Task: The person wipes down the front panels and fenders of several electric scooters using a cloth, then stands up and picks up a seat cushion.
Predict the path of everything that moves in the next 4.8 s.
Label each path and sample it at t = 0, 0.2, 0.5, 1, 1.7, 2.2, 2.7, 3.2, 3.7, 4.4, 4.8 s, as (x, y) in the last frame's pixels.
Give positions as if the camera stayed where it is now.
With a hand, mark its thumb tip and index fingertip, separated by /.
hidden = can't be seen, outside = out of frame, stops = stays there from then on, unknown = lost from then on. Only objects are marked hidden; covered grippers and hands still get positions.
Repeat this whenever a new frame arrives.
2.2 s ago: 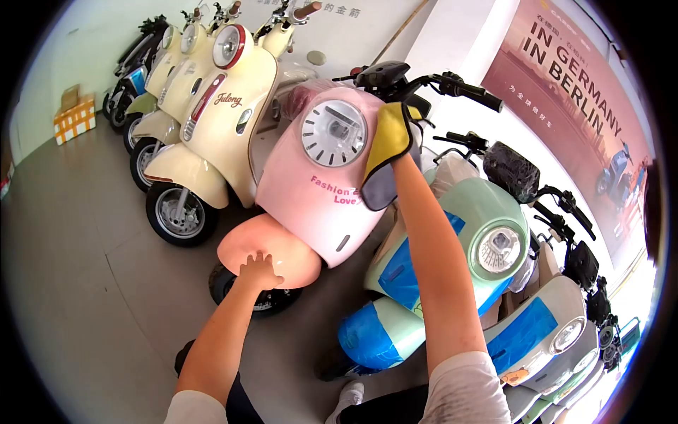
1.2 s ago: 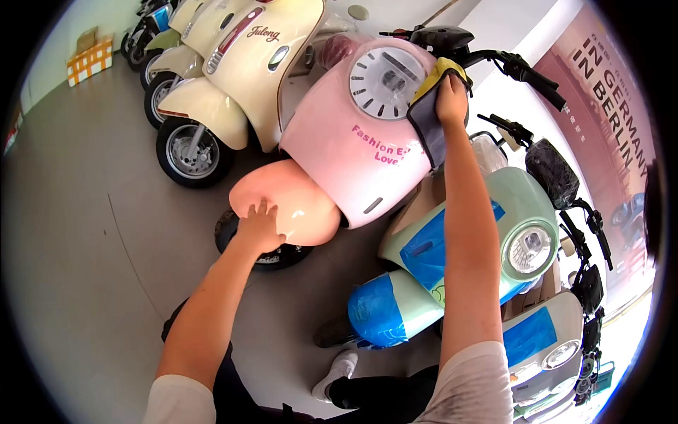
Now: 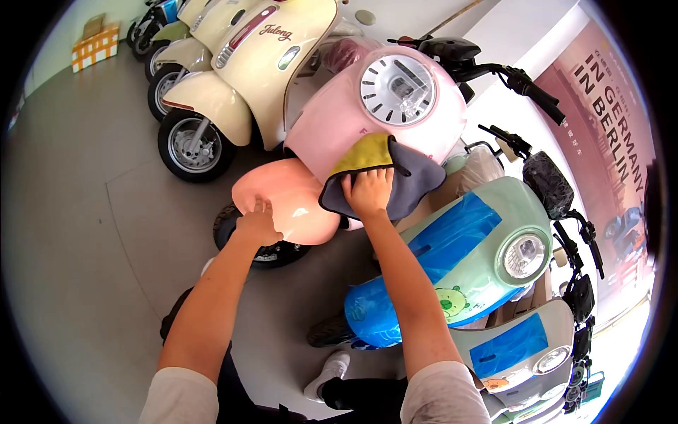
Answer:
yellow and gray cleaning cloth: (381, 176) (377, 167) (352, 146) (379, 64) (418, 83) (424, 94) (427, 95) (434, 94) (436, 97) (441, 100) (441, 103)
right hand: (346, 175)/(361, 158) (333, 162)/(348, 153) (316, 136)/(331, 123) (363, 42)/(376, 36) (419, 52)/(418, 51) (434, 64)/(432, 59) (432, 61)/(432, 58) (436, 61)/(433, 59) (443, 67)/(440, 64) (449, 74)/(447, 71) (450, 77)/(448, 73)

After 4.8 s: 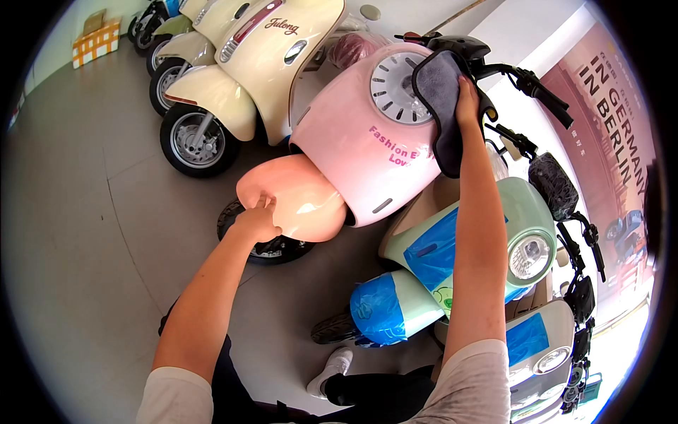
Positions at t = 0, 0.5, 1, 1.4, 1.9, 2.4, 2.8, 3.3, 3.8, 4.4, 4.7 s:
yellow and gray cleaning cloth: (450, 102) (450, 115) (447, 126) (432, 148) (393, 181) (389, 186) (438, 151) (422, 165) (375, 203) (366, 210) (359, 219)
right hand: (460, 76)/(458, 71) (466, 90)/(465, 82) (465, 105)/(468, 101) (452, 128)/(462, 129) (398, 165)/(411, 169) (394, 168)/(410, 166) (461, 125)/(461, 126) (443, 145)/(438, 156) (388, 191)/(387, 199) (380, 203)/(387, 203) (372, 210)/(382, 209)

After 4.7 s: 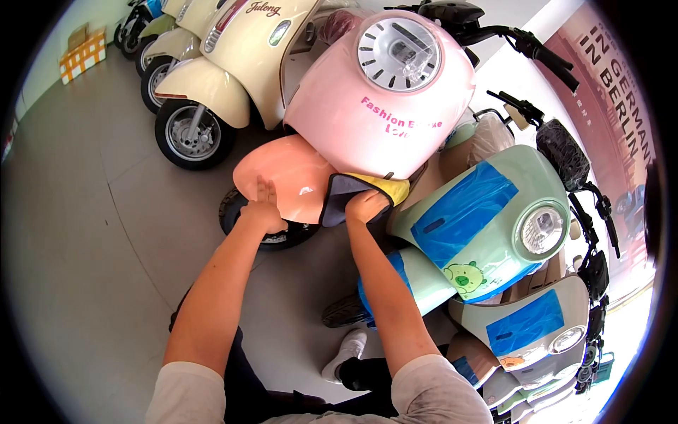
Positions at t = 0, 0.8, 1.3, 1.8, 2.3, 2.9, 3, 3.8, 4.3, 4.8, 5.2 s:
yellow and gray cleaning cloth: (361, 196) (361, 211) (360, 215) (383, 197) (399, 140) (389, 143) (380, 144) (293, 182) (289, 193) (279, 191) (282, 190)
right hand: (374, 186)/(385, 184) (362, 176)/(372, 173) (363, 186)/(372, 182) (380, 170)/(393, 162) (371, 130)/(401, 122) (350, 143)/(372, 129) (341, 146)/(361, 140) (272, 191)/(274, 171) (304, 176)/(309, 159) (440, 57)/(461, 44) (445, 54)/(455, 42)

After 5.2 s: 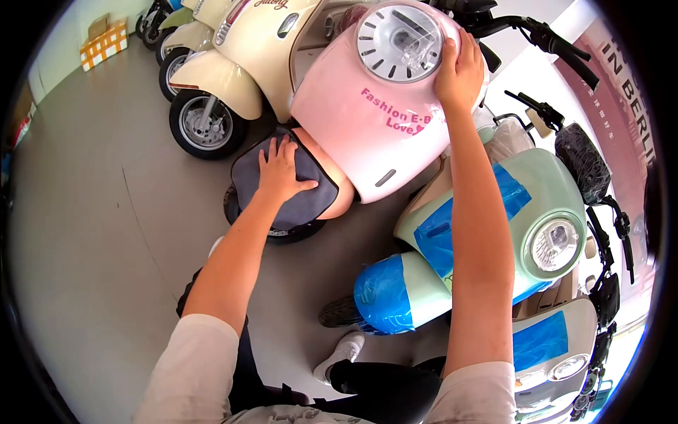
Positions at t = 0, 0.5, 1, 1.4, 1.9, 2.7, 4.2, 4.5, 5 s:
yellow and gray cleaning cloth: (282, 182) (289, 176) (285, 169) (279, 163) (272, 178) (300, 186) (276, 174) (274, 164) (261, 171)
left hand: (310, 184)/(293, 144) (317, 174)/(316, 128) (310, 131)/(307, 125) (294, 125)/(291, 135) (284, 160)/(274, 134) (336, 207)/(351, 190) (291, 148)/(290, 128) (291, 128)/(290, 136) (271, 136)/(274, 143)

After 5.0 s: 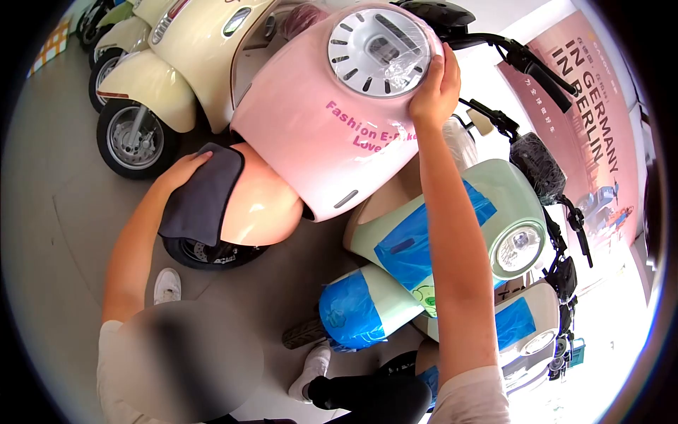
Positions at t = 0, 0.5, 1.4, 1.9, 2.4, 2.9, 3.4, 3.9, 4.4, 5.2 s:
yellow and gray cleaning cloth: (201, 195) (218, 202) (230, 170) (260, 158) (260, 152) (244, 152) (257, 142) (276, 100) (337, 23) (404, 39)
left hand: (210, 154)/(213, 161) (213, 164)/(212, 151) (257, 115)/(244, 94) (312, 151)/(291, 105) (299, 131)/(276, 90) (281, 117)/(254, 93) (313, 119)/(278, 82) (305, 46)/(304, 35) (411, 5)/(404, 12) (455, 71)/(450, 56)

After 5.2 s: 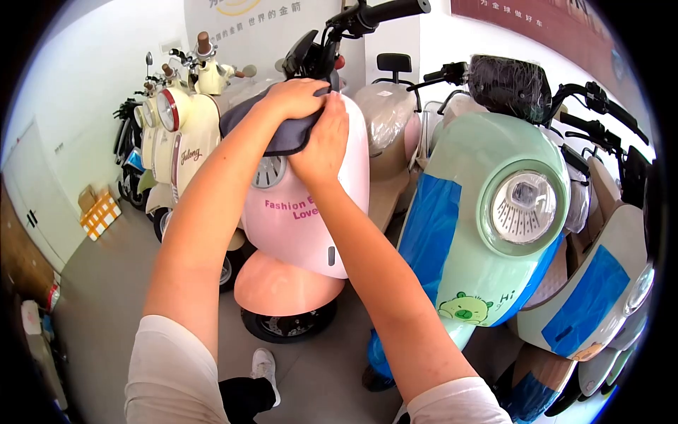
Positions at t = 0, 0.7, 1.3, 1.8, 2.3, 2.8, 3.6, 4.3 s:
yellow and gray cleaning cloth: (273, 119) (257, 119) (236, 135) (240, 202) (246, 226) (255, 256) (247, 288) (254, 286)
left hand: (328, 98)/(325, 83) (293, 81)/(290, 90) (270, 85)/(278, 92) (242, 137)/(255, 138) (235, 182)/(251, 181) (241, 223)/(256, 221) (264, 285)/(252, 266) (266, 266)/(257, 247)
right hand: (287, 125)/(335, 93) (289, 133)/(324, 102) (290, 134)/(325, 103) (289, 134)/(323, 103) (288, 133)/(321, 103) (289, 133)/(314, 104) stops

